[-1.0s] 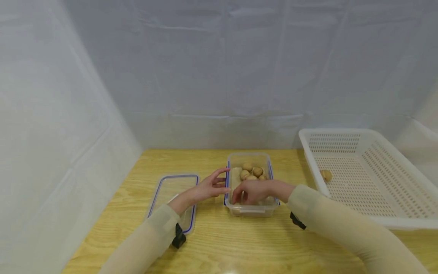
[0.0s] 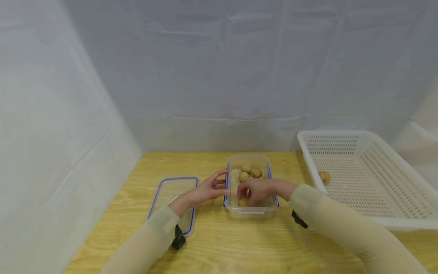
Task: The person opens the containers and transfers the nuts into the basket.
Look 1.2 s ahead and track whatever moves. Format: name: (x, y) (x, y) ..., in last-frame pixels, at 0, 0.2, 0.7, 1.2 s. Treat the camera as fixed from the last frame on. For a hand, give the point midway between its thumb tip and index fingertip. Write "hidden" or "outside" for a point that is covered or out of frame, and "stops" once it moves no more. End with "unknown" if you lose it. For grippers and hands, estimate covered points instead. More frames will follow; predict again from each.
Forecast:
walnut: (243, 202) (242, 202) (244, 201) (249, 189)
right hand: (238, 201) (237, 202) (238, 201) (242, 190)

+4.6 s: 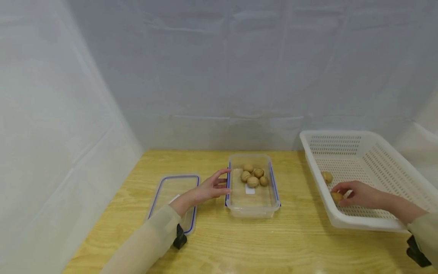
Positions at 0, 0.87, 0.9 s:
right hand: (325, 197) (327, 180) (327, 179)

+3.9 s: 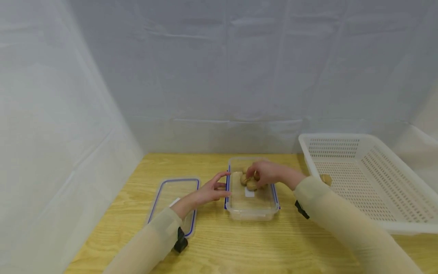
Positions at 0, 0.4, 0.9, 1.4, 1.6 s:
right hand: (244, 181) (244, 185) (243, 190) (242, 187) (243, 181)

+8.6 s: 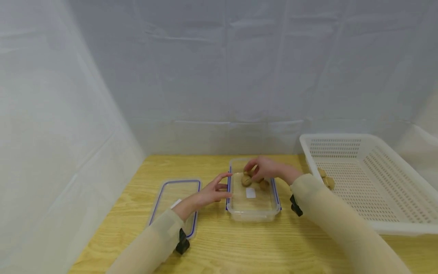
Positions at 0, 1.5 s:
right hand: (241, 174) (239, 187)

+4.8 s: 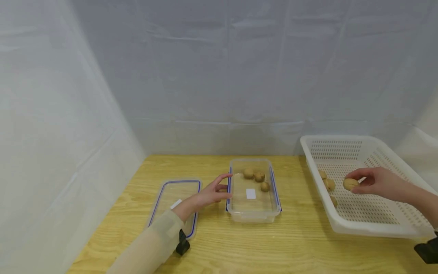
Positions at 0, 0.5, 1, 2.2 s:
walnut: (351, 184) (353, 196) (352, 205) (351, 208)
right hand: (337, 183) (340, 195) (340, 203) (340, 184)

